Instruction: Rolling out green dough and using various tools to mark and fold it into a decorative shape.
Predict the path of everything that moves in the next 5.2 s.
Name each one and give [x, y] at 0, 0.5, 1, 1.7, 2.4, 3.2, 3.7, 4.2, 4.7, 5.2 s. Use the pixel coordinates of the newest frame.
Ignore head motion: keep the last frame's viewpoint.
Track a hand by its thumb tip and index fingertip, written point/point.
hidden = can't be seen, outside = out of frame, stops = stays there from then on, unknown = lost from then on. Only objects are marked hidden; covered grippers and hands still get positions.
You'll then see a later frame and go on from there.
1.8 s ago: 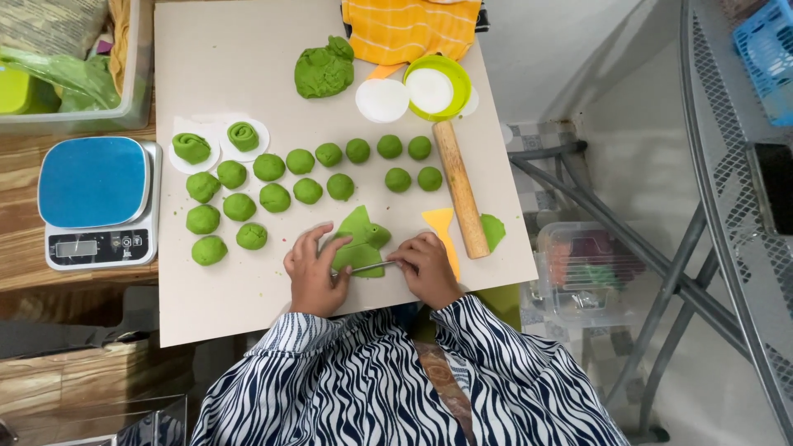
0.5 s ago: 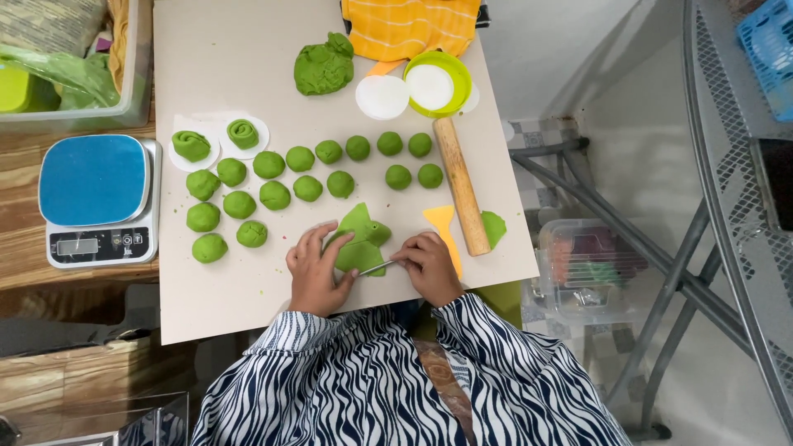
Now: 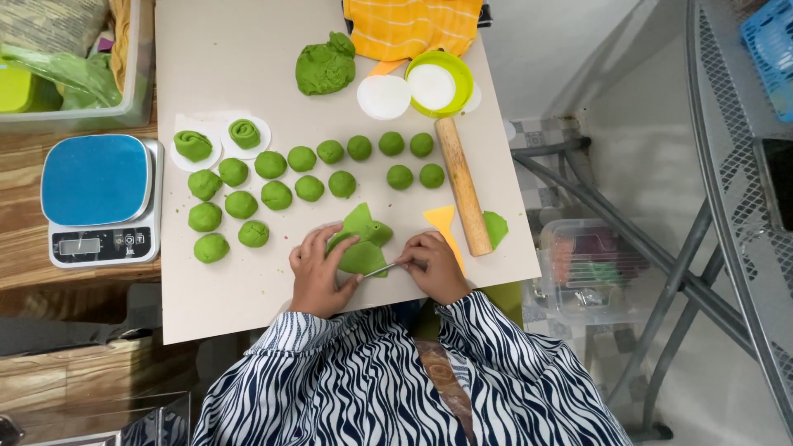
left hand: [360, 276]/[359, 239] [361, 278]/[358, 238] [362, 279]/[360, 238] [365, 285]/[361, 240] [367, 282]/[360, 238] [365, 277]/[358, 236] [366, 275]/[358, 236] [364, 272]/[354, 275] stops

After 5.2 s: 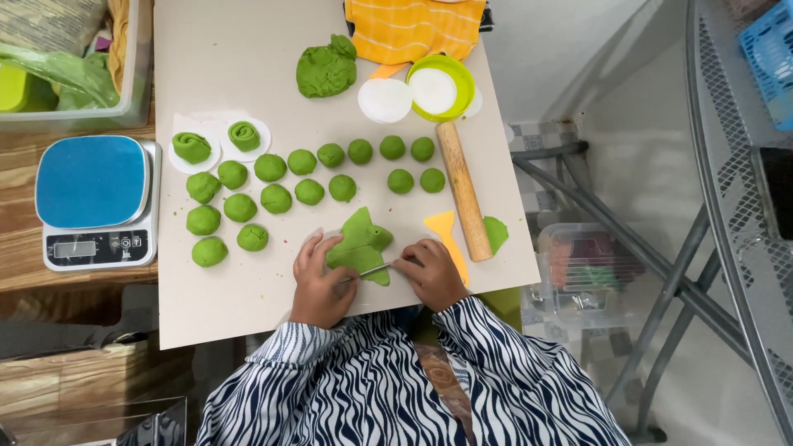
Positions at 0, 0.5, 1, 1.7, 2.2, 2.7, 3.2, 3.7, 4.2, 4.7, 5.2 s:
left hand: [354, 279]/[353, 277] [342, 279]/[351, 277] [344, 275]/[355, 274] [338, 276]/[352, 265] [345, 277]/[352, 268] [343, 280]/[353, 260] [344, 282]/[353, 262] [341, 282]/[348, 262] [350, 283]/[354, 268] [353, 285]/[357, 272] [357, 290]/[361, 275]
right hand: [402, 264]/[393, 264] [401, 266]/[393, 262] [398, 265]/[392, 262] [405, 264]/[392, 257] [406, 262]/[390, 253] [409, 263]/[392, 252] [408, 262]/[394, 252] [400, 268]/[392, 253] [399, 273]/[394, 257] [392, 276]/[387, 261] [392, 277]/[388, 267]

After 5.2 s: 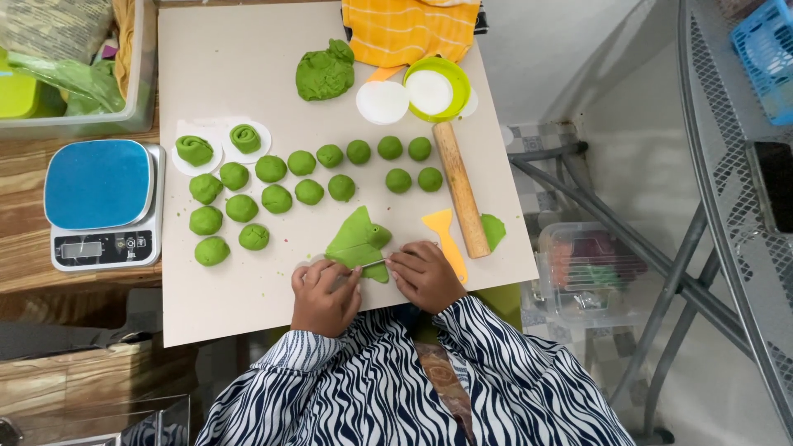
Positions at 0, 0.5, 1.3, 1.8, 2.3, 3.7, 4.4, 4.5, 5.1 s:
thin metal knife: [374, 263] [375, 264] [376, 269] [376, 270] [377, 273] [381, 274] [383, 280] stops
left hand: [356, 285]/[361, 270] [358, 286]/[363, 273] [362, 290]/[365, 279] [365, 291]/[366, 279] [364, 294]/[369, 276] [364, 295]/[366, 284] [352, 286]/[356, 286] [351, 286]/[356, 286] [351, 294]/[354, 295]
right hand: [390, 272]/[387, 262] [392, 271]/[384, 264] [392, 273]/[384, 266] [390, 280]/[384, 271] [393, 283]/[387, 276] [395, 269]/[395, 268] [397, 277]/[397, 276] stops

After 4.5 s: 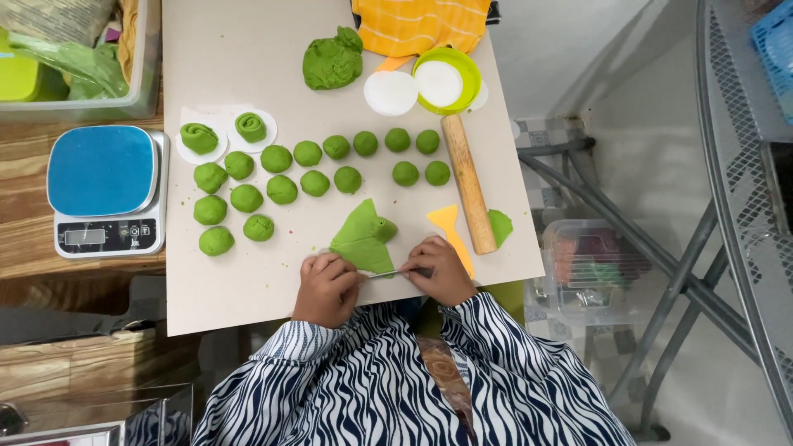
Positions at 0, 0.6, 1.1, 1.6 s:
thin metal knife: [388, 274] [388, 277] [389, 277] [372, 256]
left hand: [356, 279]/[361, 280] [356, 287]/[359, 289] [356, 287]/[362, 287] [334, 265]/[344, 257]
right hand: [403, 271]/[403, 269] [404, 276]/[405, 270] [404, 276]/[405, 272] [389, 252]/[394, 242]

